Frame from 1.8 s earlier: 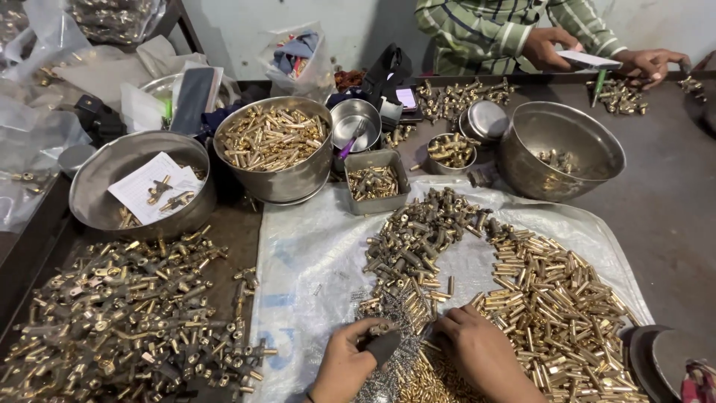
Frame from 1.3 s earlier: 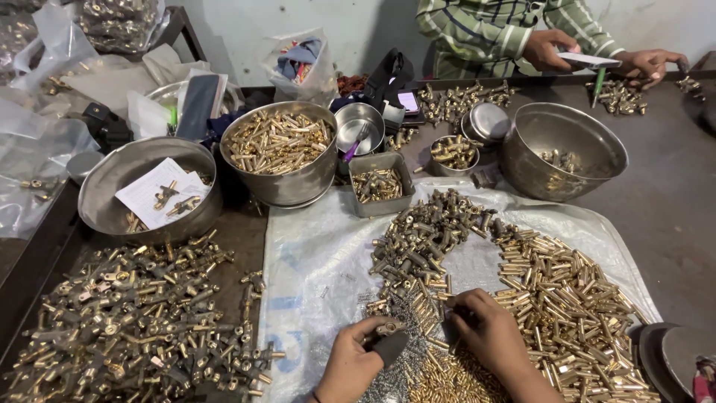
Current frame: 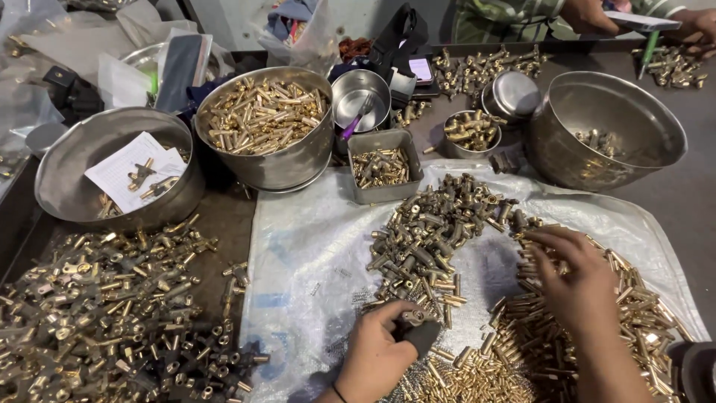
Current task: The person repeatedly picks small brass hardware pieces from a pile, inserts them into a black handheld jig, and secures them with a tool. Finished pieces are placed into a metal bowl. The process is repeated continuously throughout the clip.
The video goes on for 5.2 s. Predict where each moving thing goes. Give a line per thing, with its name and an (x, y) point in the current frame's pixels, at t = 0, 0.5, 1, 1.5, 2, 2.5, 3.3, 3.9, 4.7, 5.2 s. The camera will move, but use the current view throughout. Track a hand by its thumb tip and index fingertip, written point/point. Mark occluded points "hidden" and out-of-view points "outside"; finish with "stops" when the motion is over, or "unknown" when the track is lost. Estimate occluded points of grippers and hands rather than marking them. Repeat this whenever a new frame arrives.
dark brass valve body: (415, 318) (416, 324) (414, 326) (420, 334) hidden hidden (408, 327) (411, 349) hidden hidden
small brass tube: hidden (455, 281) (435, 300) (430, 324) hidden hidden hidden hidden hidden hidden
left hand: (430, 332)/(424, 317) (433, 333)/(431, 313) (428, 338)/(427, 318) (426, 353)/(426, 330) (435, 344)/(436, 357) (417, 323)/(430, 338) (400, 300)/(417, 327) (414, 312)/(418, 341) (413, 307)/(423, 338) (412, 337)/(427, 313)
right hand: (521, 258)/(515, 243) (454, 290)/(462, 269) (452, 305)/(442, 292) (441, 320)/(435, 317) (434, 344)/(428, 329) (489, 326)/(481, 306) (437, 332)/(437, 314) (431, 355)/(430, 337) (463, 243)/(471, 211) (469, 239)/(466, 224)

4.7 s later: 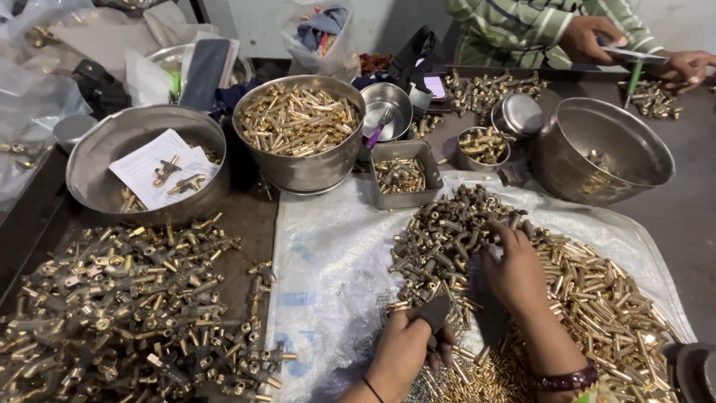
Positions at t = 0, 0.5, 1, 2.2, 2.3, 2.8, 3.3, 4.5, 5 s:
dark brass valve body: hidden (481, 249) (448, 297) (442, 319) (442, 321) (446, 324) (445, 339) (443, 326) (444, 327)
left hand: (440, 306)/(450, 336) (440, 335)/(452, 313) (441, 324)/(446, 305) (447, 339)/(442, 316) (448, 339)/(438, 315) (452, 346)/(444, 322) (464, 354)/(458, 336) (461, 337)/(463, 326) (460, 343)/(456, 328)
right hand: (482, 248)/(490, 218) (488, 244)/(485, 231) (461, 303)/(459, 288) (468, 328)/(463, 313) (469, 328)/(463, 314) (475, 316)/(475, 304) (454, 332)/(459, 324) (484, 312)/(475, 295) (486, 317)/(481, 286)

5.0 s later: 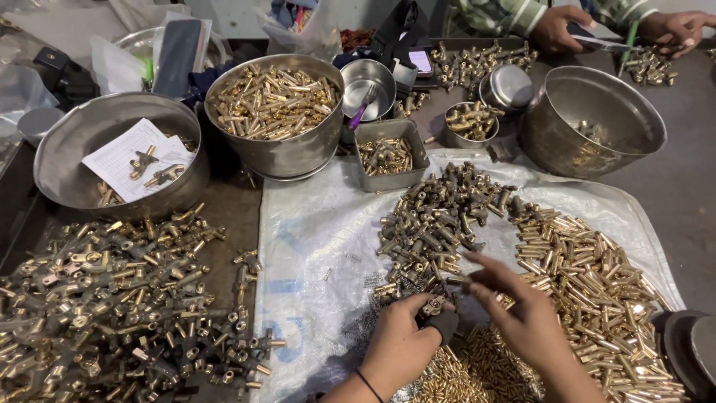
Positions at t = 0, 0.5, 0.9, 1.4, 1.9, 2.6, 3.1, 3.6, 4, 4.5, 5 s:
dark brass valve body: (434, 305) (441, 306) (442, 308) (450, 318) (444, 321) (435, 325) (432, 326) (422, 321) (431, 322) (434, 330) hidden
small brass tube: (459, 282) (467, 304) (470, 295) (458, 302) hidden hidden hidden hidden hidden hidden hidden
left hand: (450, 320)/(446, 305) (443, 328)/(445, 299) (440, 331)/(440, 297) (458, 338)/(456, 316) (461, 332)/(463, 345) (438, 297)/(449, 327) (435, 296)/(445, 315) (420, 282)/(439, 317) (421, 288)/(442, 318) (433, 297)/(441, 316) (434, 298)/(447, 317)
right hand: (476, 293)/(471, 262) (478, 311)/(477, 295) (492, 295)/(490, 282) (477, 304)/(474, 294) (468, 342)/(464, 313) (483, 316)/(481, 306) (482, 336)/(473, 315) (488, 319)/(489, 304) (472, 319)/(465, 304) (453, 332)/(455, 317) (475, 270)/(470, 244)

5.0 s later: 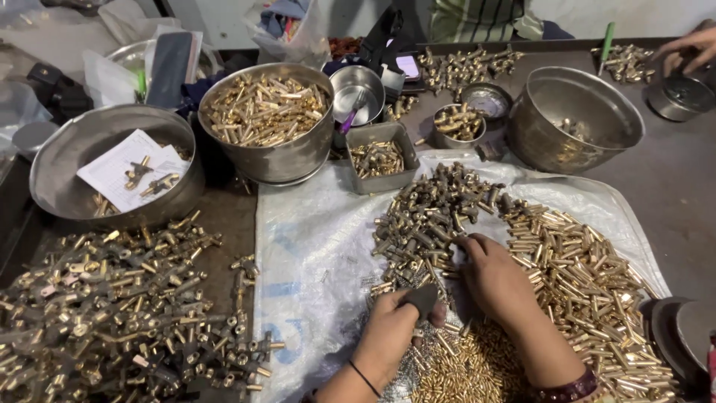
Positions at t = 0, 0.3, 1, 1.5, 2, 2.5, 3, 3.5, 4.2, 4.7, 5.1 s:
dark brass valve body: (461, 243) (445, 271) (431, 306) (433, 317) (421, 290) (424, 297) (427, 297) (430, 297) (445, 315) hidden hidden
small brass tube: hidden hidden hidden hidden hidden hidden (492, 250) (445, 291) (462, 304) hidden hidden
left hand: (425, 293)/(438, 312) (434, 312)/(431, 288) (435, 321)/(434, 297) (446, 329)/(445, 307) (433, 298)/(428, 283) (442, 304)/(429, 288) (443, 306)/(434, 292) (437, 315)/(432, 288) (445, 333)/(446, 310) (451, 323)/(458, 333) (436, 309)/(446, 310)
right hand: (464, 265)/(458, 240) (466, 272)/(468, 255) (457, 300)/(454, 286) (450, 319)/(449, 301) (511, 252)/(512, 237) (508, 247)/(503, 235) (496, 253)/(496, 242) (459, 298)/(448, 283) (476, 299)/(467, 290) (464, 327)/(456, 309) (485, 331)/(483, 317)

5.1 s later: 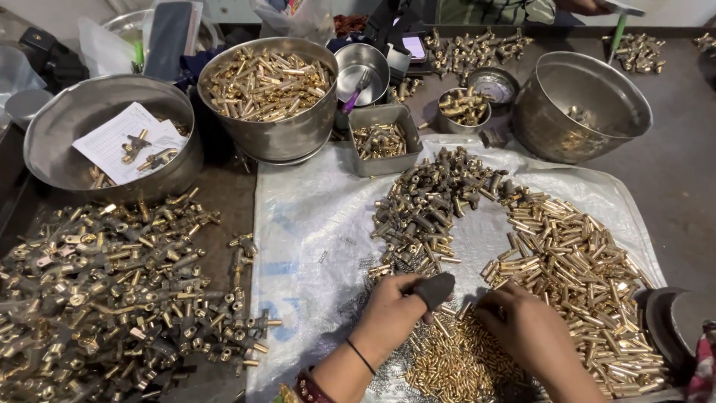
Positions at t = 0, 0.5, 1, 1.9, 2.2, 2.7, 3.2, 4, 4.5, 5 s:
left hand: (438, 292)/(447, 293) (431, 280)/(444, 297) (420, 270)/(434, 286) (415, 269)/(427, 283) (416, 269)/(431, 281) (412, 268)/(424, 285) (411, 275)/(422, 285) (412, 277)/(426, 282) (417, 271)/(425, 285) (413, 286)/(424, 287)
right hand: (485, 315)/(484, 302) (471, 311)/(476, 298) (441, 307)/(442, 294) (439, 303)/(443, 285) (439, 302)/(446, 284) (439, 301)/(443, 285) (438, 299)/(442, 285) (437, 299)/(441, 284) (440, 301)/(446, 284) (435, 305)/(442, 287)

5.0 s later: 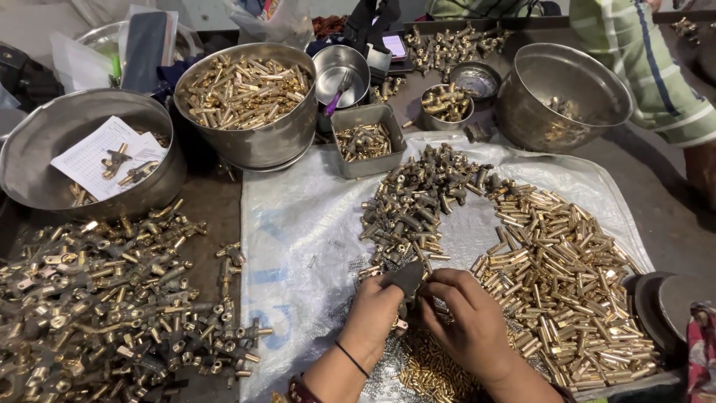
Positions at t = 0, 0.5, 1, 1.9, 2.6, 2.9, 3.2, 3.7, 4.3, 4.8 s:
dark brass valve body: hidden hidden hidden hidden hidden hidden hidden (375, 336) (372, 359) (382, 364)
left hand: (402, 285)/(413, 286) (409, 276)/(426, 278) (411, 277)/(425, 291) (417, 292)/(428, 285) (395, 261)/(401, 255) (312, 261)/(315, 239) (103, 321)/(63, 297) (389, 360)/(399, 328) (388, 365)/(389, 353) (389, 376)/(389, 352)
right hand: (423, 304)/(428, 285) (434, 282)/(435, 277) (434, 239)/(437, 211) (448, 216)/(452, 204) (442, 297)/(439, 275) (442, 295)/(443, 276) (453, 287)/(449, 272) (450, 309)/(446, 291) (455, 305)/(460, 290) (400, 367)/(396, 359)

